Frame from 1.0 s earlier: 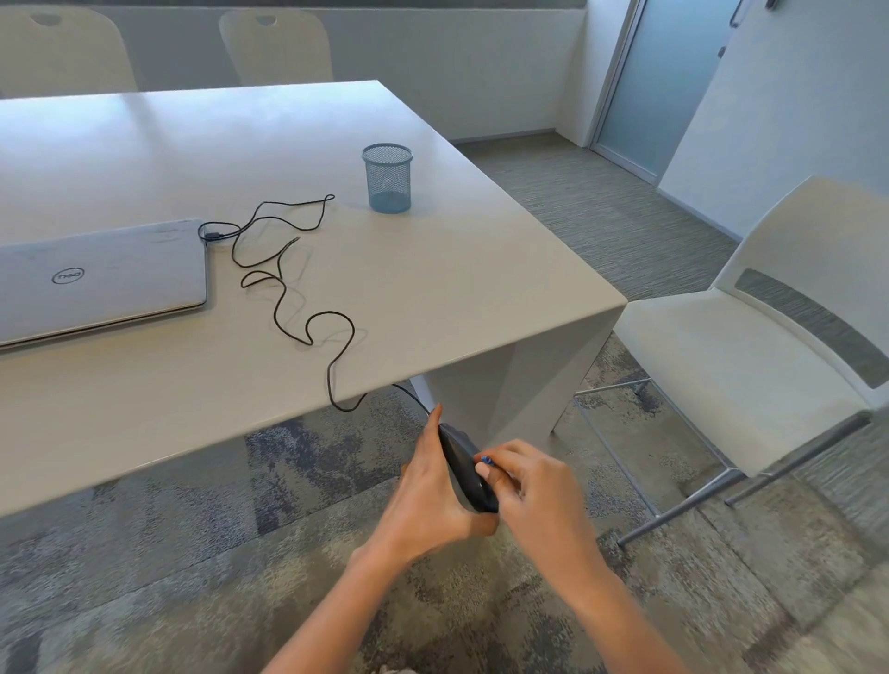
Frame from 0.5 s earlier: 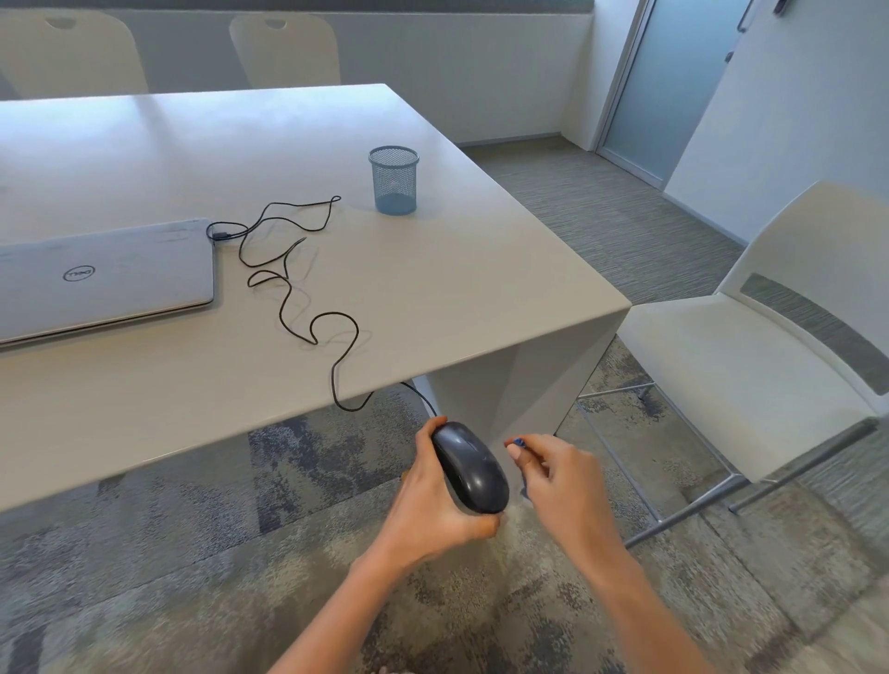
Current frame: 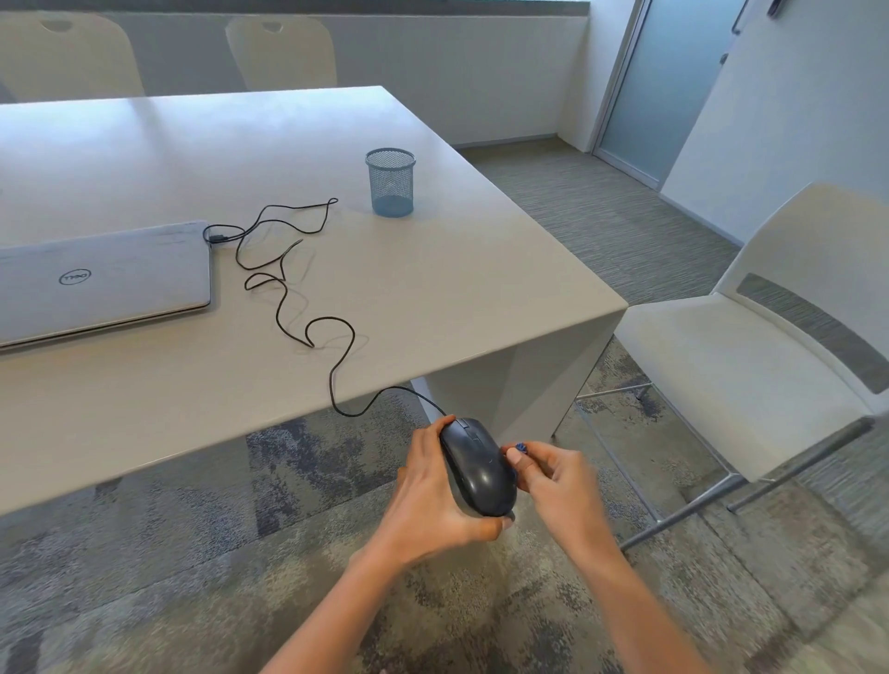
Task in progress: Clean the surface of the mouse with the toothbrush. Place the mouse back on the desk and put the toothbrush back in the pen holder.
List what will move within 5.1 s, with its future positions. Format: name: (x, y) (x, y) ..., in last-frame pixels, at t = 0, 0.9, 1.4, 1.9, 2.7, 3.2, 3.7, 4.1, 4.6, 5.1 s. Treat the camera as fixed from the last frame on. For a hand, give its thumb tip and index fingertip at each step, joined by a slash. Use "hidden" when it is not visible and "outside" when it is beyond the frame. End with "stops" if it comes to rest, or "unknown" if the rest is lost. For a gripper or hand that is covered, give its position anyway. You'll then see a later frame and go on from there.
black wired mouse: (478, 466) (476, 457) (471, 451) (476, 455) (466, 432) (474, 430) (487, 442) (492, 444) (445, 373) (382, 275)
blue toothbrush: (521, 450) (514, 447) (490, 439) (487, 419) (532, 445) (521, 469) (559, 449) (563, 406) (577, 377) (551, 335)
left hand: (512, 527)/(459, 418) (507, 515)/(457, 404) (500, 509)/(450, 400) (504, 516)/(455, 401) (507, 486)/(447, 383) (510, 486)/(455, 380) (522, 499)/(468, 388) (524, 505)/(470, 387) (487, 426)/(421, 324) (422, 318)/(355, 232)
right hand: (511, 451)/(498, 463) (503, 446)/(493, 441) (508, 435)/(502, 420) (494, 424)/(488, 404) (553, 445)/(541, 431) (524, 464)/(512, 454) (571, 445)/(560, 428) (594, 404)/(583, 386) (607, 367)/(595, 357) (579, 321)/(570, 309)

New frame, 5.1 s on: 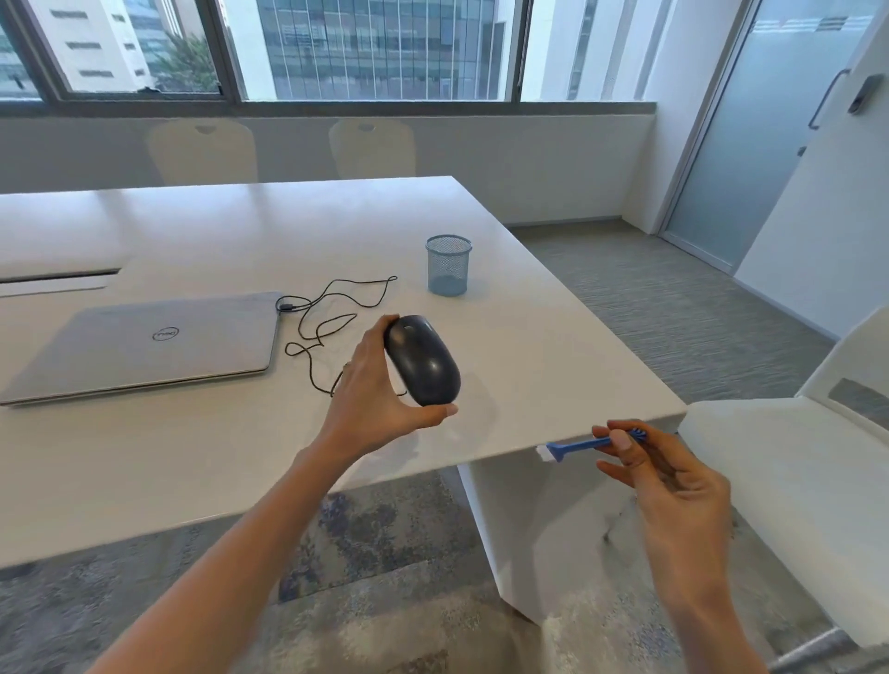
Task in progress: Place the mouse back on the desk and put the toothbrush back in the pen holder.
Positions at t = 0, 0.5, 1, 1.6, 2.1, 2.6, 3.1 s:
black wired mouse: (422, 361) (386, 314) (393, 321) (408, 344) (405, 344) (411, 352) (411, 353)
blue toothbrush: (590, 445) (493, 315) (476, 221) (453, 238) stops
left hand: (456, 409)/(402, 318) (407, 356)/(374, 279) (405, 363)/(387, 288) (427, 378)/(394, 312) stops
right hand: (622, 434)/(613, 419) (511, 308)/(506, 300) (486, 209)/(487, 203) (460, 219)/(460, 219) (439, 229)/(445, 221) (415, 332)/(412, 340) (416, 330)/(415, 339)

